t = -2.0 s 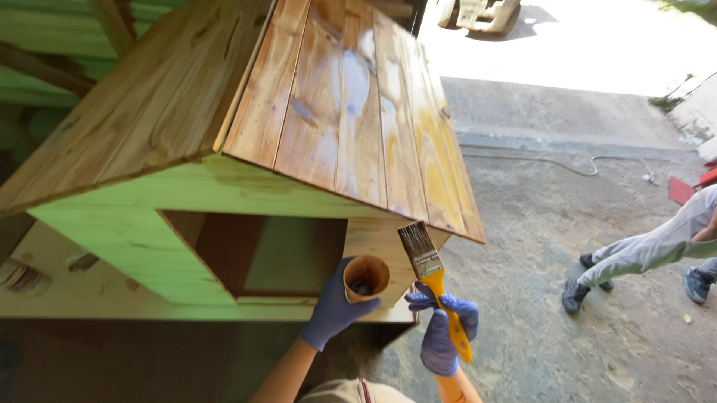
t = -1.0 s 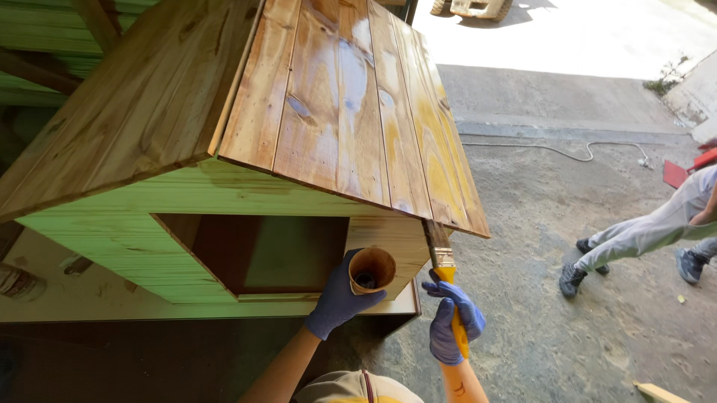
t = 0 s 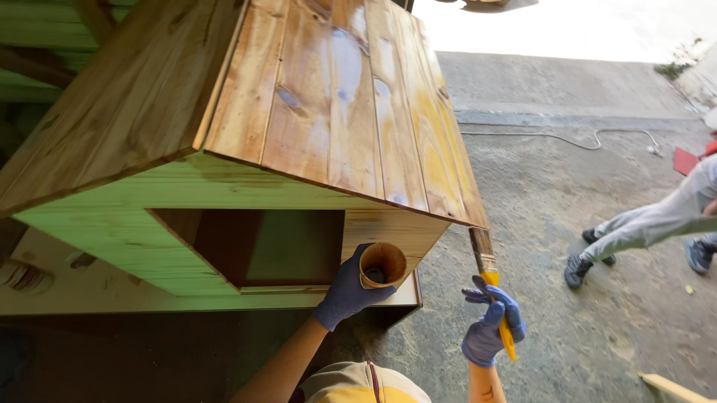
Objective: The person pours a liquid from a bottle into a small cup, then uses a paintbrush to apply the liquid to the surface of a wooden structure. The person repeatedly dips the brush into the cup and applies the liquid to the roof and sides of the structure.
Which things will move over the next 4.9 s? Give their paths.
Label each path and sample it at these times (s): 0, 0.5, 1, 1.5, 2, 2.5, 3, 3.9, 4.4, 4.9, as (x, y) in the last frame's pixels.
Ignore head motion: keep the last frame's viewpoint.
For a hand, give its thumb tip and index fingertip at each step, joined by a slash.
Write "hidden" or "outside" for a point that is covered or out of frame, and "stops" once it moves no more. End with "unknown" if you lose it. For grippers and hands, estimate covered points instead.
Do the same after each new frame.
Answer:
small paper cup: (382, 266) (380, 267) (373, 267) (341, 272) (310, 284) (292, 292) (282, 306) (226, 298) (212, 296) (222, 295)
yellow-handled paintbrush: (492, 287) (475, 280) (490, 287) (510, 283) (391, 286) (347, 279) (305, 294) (230, 286) (215, 291) (234, 292)
left hand: (393, 285)/(382, 249) (392, 289)/(379, 249) (385, 288)/(371, 249) (352, 293)/(343, 254) (325, 306)/(311, 265) (314, 310)/(292, 273) (303, 313)/(274, 284) (244, 307)/(219, 275) (226, 301)/(204, 277) (238, 294)/(215, 276)
right hand: (501, 299)/(488, 290) (481, 293)/(471, 284) (499, 300)/(488, 290) (520, 295)/(508, 287) (402, 293)/(405, 286) (351, 278)/(352, 273) (305, 293)/(303, 291) (229, 288)/(229, 285) (214, 297)/(209, 292) (234, 298)/(231, 295)

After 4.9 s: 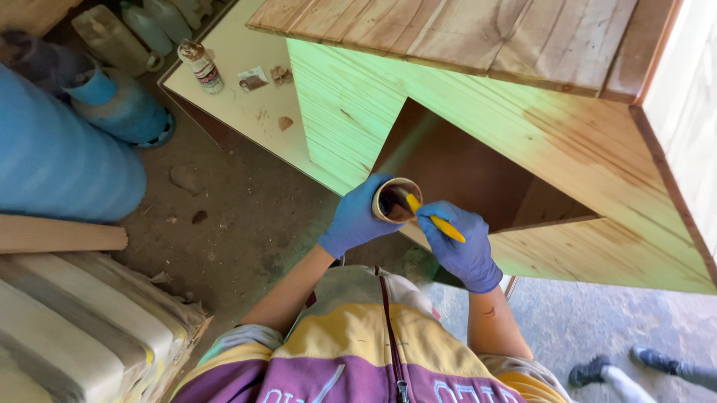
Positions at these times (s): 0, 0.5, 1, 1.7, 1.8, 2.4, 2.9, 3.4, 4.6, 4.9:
small paper cup: (397, 201) (393, 208) (405, 200) (410, 187) (413, 186) (427, 186) (435, 187) (426, 185) (399, 184) (396, 184)
yellow-handled paintbrush: (423, 213) (456, 224) (495, 201) (577, 172) (588, 186) (542, 167) (607, 252) (552, 215) (574, 223) (589, 232)
left hand: (412, 210)/(399, 180) (410, 223)/(395, 193) (422, 219)/(408, 183) (421, 209)/(414, 169) (424, 210)/(418, 169) (436, 212)/(431, 171) (442, 211)/(440, 170) (432, 211)/(430, 171) (403, 209)/(406, 171) (403, 209)/(404, 169)
right hand: (420, 217)/(421, 214) (471, 234)/(456, 231) (514, 227)/(498, 208) (578, 208)/(577, 189) (582, 220)/(586, 203) (539, 195)/(537, 178) (601, 273)/(602, 259) (545, 238)/(544, 225) (567, 248)/(572, 236) (578, 257)/(582, 245)

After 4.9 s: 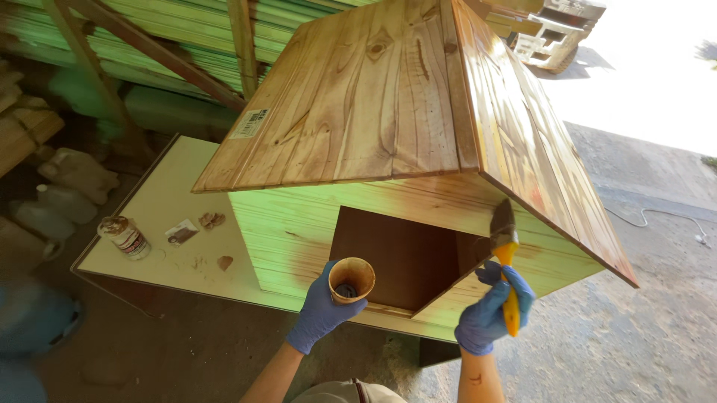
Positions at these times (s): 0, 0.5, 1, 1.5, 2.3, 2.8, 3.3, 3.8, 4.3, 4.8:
small paper cup: (351, 281) (332, 281) (329, 279) (337, 272) (331, 276) (326, 278) (346, 278) (366, 300) (350, 320) (317, 301)
yellow-handled paintbrush: (506, 261) (385, 227) (421, 223) (510, 245) (401, 228) (360, 231) (466, 243) (439, 295) (371, 311) (334, 293)
left hand: (365, 301)/(352, 266) (346, 299)/(332, 266) (344, 298)/(331, 266) (351, 292)/(338, 259) (347, 295)/(332, 262) (343, 296)/(326, 262) (360, 298)/(338, 269) (384, 317)/(362, 281) (366, 334)/(345, 291) (328, 319)/(314, 278)
right hand: (509, 282)/(508, 273) (385, 242)/(382, 233) (430, 239)/(423, 229) (518, 267)/(513, 254) (396, 235)/(394, 231) (353, 249)/(351, 241) (473, 263)/(471, 253) (455, 290)/(438, 291) (367, 309)/(363, 312) (331, 287)/(326, 290)

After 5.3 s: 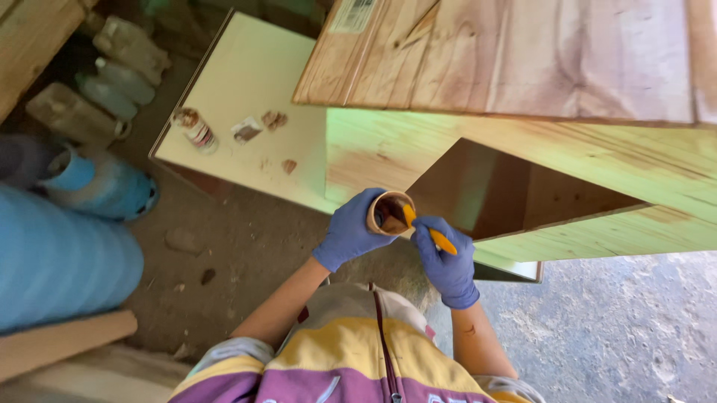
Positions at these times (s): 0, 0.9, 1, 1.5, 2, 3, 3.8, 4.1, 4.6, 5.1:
small paper cup: (391, 214) (380, 194) (373, 193) (375, 194) (357, 196) (383, 197) (388, 199) (404, 200) (409, 202) (418, 205)
yellow-handled paintbrush: (419, 224) (442, 171) (433, 164) (483, 173) (412, 163) (536, 208) (538, 183) (565, 206) (531, 186) (629, 229)
left hand: (404, 235)/(392, 195) (395, 215)/(383, 177) (389, 213)/(376, 177) (391, 214)/(379, 179) (373, 216)/(359, 183) (400, 224)/(389, 187) (404, 224)/(393, 188) (420, 226)/(410, 189) (420, 224)/(415, 187) (430, 227)/(423, 190)
right hand: (418, 226)/(415, 224) (454, 194)/(445, 173) (444, 186)/(435, 167) (481, 197)/(482, 178) (420, 184)/(413, 167) (538, 232)/(539, 216) (541, 210)/(541, 190) (573, 233)/(574, 214) (533, 211)/(532, 195) (631, 253)/(632, 239)

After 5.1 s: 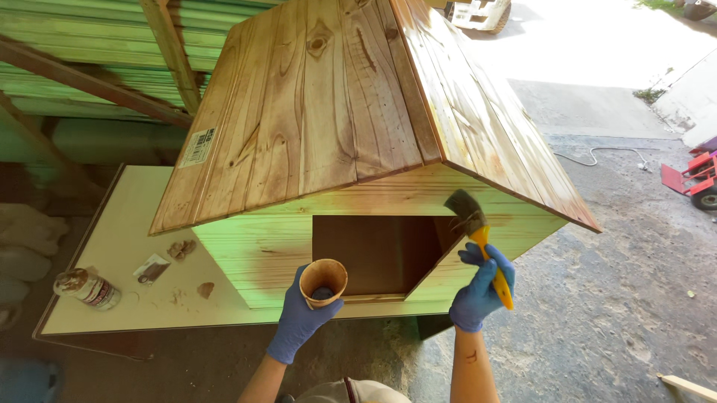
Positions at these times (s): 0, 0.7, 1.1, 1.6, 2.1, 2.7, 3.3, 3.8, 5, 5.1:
small paper cup: (323, 283) (335, 285) (352, 280) (360, 280) (370, 290) (340, 290) (357, 282) (394, 273) (390, 306) (390, 306)
yellow-handled paintbrush: (481, 242) (437, 242) (456, 257) (450, 244) (500, 253) (378, 244) (499, 237) (517, 261) (408, 296) (406, 298)
left hand: (340, 300)/(323, 268) (350, 304)/(336, 271) (369, 300)/(352, 265) (378, 295)/(359, 264) (389, 306)/(369, 273) (358, 307)/(338, 275) (372, 301)/(355, 267) (408, 291)/(391, 258) (406, 319)/(385, 284) (405, 317)/(385, 284)
right hand: (490, 260)/(487, 249) (443, 259)/(441, 246) (471, 273)/(464, 261) (451, 259)/(442, 252) (504, 273)/(499, 263) (381, 262)/(375, 251) (504, 253)/(501, 245) (535, 279)/(529, 267) (394, 297)/(402, 289) (392, 298)/(402, 291)

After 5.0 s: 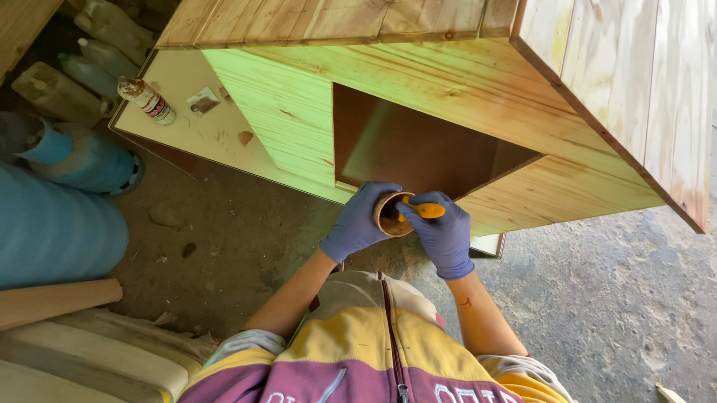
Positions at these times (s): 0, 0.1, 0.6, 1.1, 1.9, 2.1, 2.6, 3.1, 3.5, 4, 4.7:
small paper cup: (395, 214) (396, 214) (401, 203) (408, 194) (416, 186) (415, 186) (425, 193) (434, 197) (438, 200) (419, 191) (419, 190)
yellow-handled paintbrush: (416, 210) (414, 212) (426, 210) (465, 210) (533, 184) (575, 198) (595, 240) (539, 200) (574, 221) (517, 180) (537, 188)
left hand: (407, 232)/(399, 191) (408, 230)/(400, 191) (405, 225)/(398, 182) (411, 218)/(408, 184) (423, 210)/(418, 173) (423, 210)/(417, 173) (431, 217)/(428, 177) (440, 221)/(439, 181) (441, 223)/(442, 184) (425, 216)/(422, 176) (424, 213)/(423, 174)
right hand: (401, 206)/(413, 202) (399, 206)/(412, 203) (420, 200)/(425, 206) (475, 210)/(467, 207) (544, 216)/(540, 190) (584, 227)/(584, 207) (579, 251)/(599, 241) (518, 223)/(539, 199) (547, 230)/(576, 215) (498, 193)/(516, 174) (510, 188)/(525, 177)

